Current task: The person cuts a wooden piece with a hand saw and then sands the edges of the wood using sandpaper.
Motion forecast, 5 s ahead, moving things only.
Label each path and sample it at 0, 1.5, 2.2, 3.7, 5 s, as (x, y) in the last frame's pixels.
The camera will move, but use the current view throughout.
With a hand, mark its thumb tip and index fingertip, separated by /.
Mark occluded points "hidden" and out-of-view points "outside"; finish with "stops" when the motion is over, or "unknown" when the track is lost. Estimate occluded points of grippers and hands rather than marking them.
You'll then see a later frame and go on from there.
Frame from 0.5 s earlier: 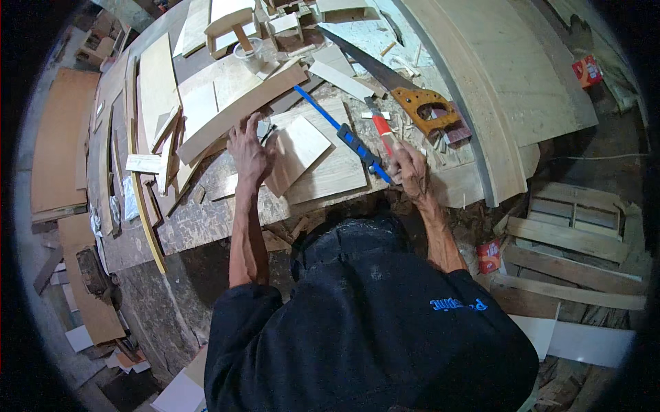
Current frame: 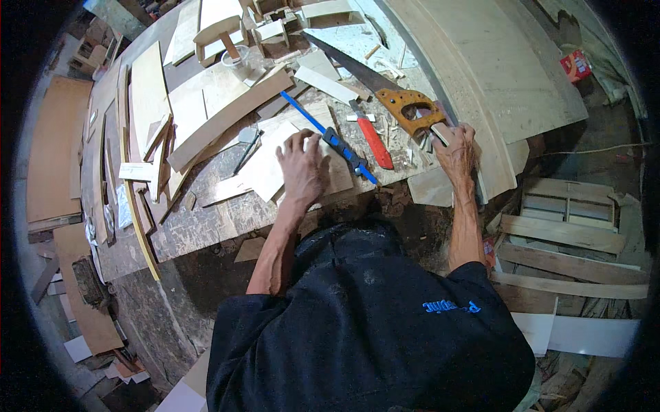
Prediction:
pale rectangular plywood panel: (274, 163) (274, 162) (267, 147) (249, 154) (249, 154)
purple sandpaper pad: hidden (427, 109) (327, 161) (303, 169) (290, 178)
small wooden sanding block: (442, 134) (428, 119) (346, 177) (334, 180) (360, 135)
left hand: (327, 159)/(321, 136) (349, 147)/(353, 128) (281, 168)/(268, 154) (315, 191)/(276, 155) (302, 202)/(257, 167)
right hand: (436, 140)/(453, 131) (427, 126)/(432, 113) (343, 188)/(348, 165) (332, 177)/(335, 162) (357, 146)/(354, 139)

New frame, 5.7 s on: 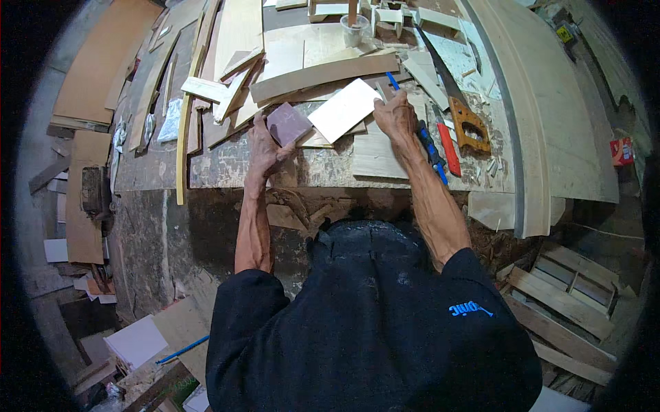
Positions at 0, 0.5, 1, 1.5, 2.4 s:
pale rectangular plywood panel: (344, 110) (345, 109) (369, 124) (392, 127) (402, 128)
small wooden sanding block: (413, 102) (390, 84) (423, 113) (378, 138) (380, 141)
left hand: (290, 141)/(264, 112) (320, 132)/(306, 107) (344, 135)/(337, 125) (364, 139)/(370, 131) (368, 137)/(376, 131)
right hand: (377, 102)/(395, 98) (376, 97)/(391, 95) (410, 116)/(421, 115) (383, 142)/(389, 137) (384, 149)/(386, 142)

